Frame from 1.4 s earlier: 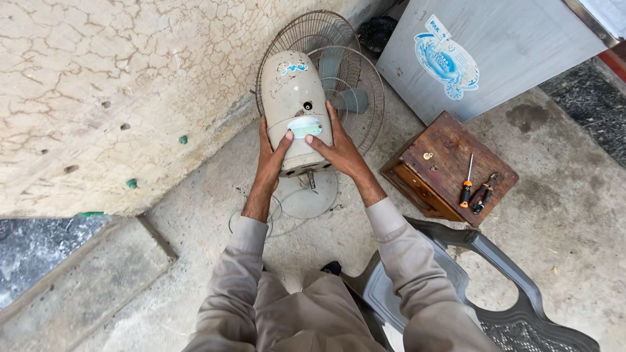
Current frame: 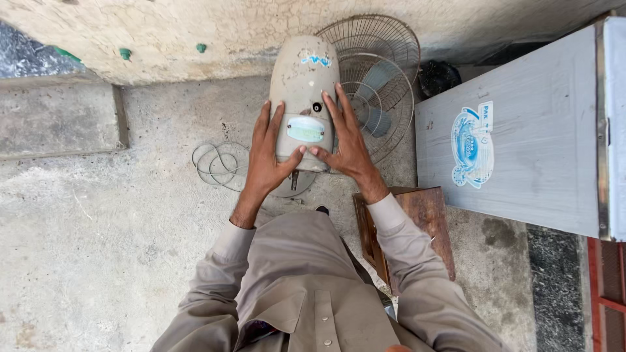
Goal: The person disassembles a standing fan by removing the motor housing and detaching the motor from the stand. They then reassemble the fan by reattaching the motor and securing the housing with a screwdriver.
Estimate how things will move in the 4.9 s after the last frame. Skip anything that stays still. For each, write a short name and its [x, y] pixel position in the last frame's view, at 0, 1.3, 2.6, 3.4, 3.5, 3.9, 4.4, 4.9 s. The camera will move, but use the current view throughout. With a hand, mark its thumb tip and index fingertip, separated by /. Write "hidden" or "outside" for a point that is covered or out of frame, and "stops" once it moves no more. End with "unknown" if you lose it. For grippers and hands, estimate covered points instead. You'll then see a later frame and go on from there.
beige fan motor head: [305, 104] [332, 206] [327, 219] [358, 260] stops
small cream plastic knob: [411, 230] [411, 230] [411, 230] [411, 230] [411, 230] [411, 230] [415, 220] [395, 220]
left hand: [304, 153]/[280, 108] [266, 121]/[271, 115] [304, 162]/[282, 146] [380, 215]/[383, 195] [391, 221]/[396, 202] [406, 234]/[417, 215] [402, 230]/[413, 213] [390, 208]/[393, 202]
right hand: [308, 154]/[323, 96] [314, 142]/[340, 104] [348, 133]/[361, 108] unknown

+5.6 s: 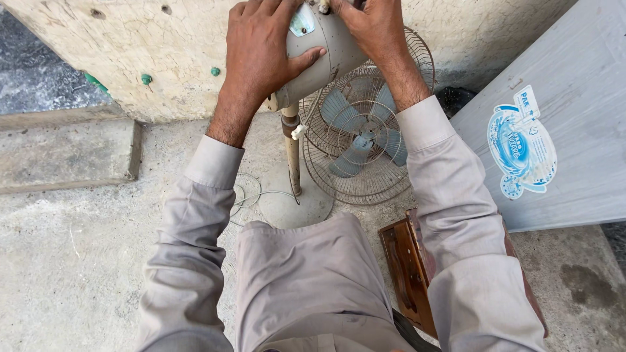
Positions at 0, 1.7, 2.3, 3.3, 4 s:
beige fan motor head: [315, 51] hidden hidden outside outside
small cream plastic knob: [324, 7] hidden hidden hidden outside
orange and black screwdriver: [506, 311] [506, 311] [485, 282] outside outside
left hand: [317, 54]/outside [445, 189]/[454, 141] [471, 303]/[493, 270] outside outside
right hand: outside/[339, 2] [476, 183]/[494, 177] [467, 284]/[492, 284] outside outside

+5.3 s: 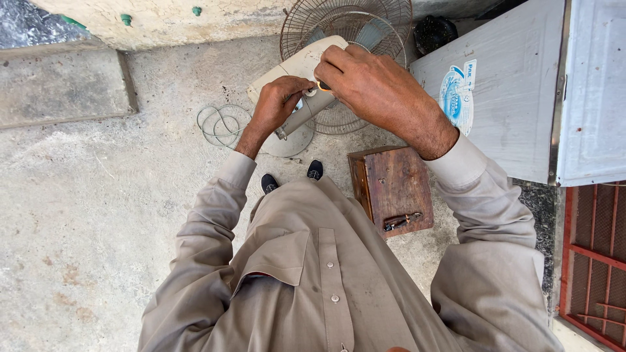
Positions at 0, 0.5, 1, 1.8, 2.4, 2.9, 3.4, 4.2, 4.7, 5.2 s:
right hand: [339, 84]/[326, 70] [326, 96]/[331, 59] [324, 89]/[334, 60] [332, 100]/[325, 74] [313, 93]/[326, 65] [321, 91]/[342, 61] [311, 97]/[332, 64] [314, 95]/[336, 69] [321, 96]/[339, 63] [327, 103]/[329, 61]

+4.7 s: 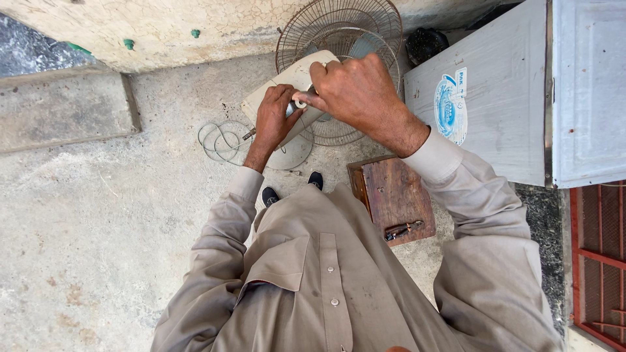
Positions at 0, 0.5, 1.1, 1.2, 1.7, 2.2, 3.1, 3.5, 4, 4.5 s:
orange and black screwdriver: [312, 93] [314, 97] [312, 102] [309, 101] [313, 98] [316, 93] [311, 96] [313, 100] stops
right hand: [311, 108]/[327, 77] [316, 115]/[316, 75] [317, 113]/[306, 80] [310, 108]/[314, 84] [310, 115]/[322, 89] [313, 111]/[327, 82] [317, 102]/[321, 84] [317, 117]/[309, 82] [294, 110]/[327, 89] [317, 107]/[312, 87]

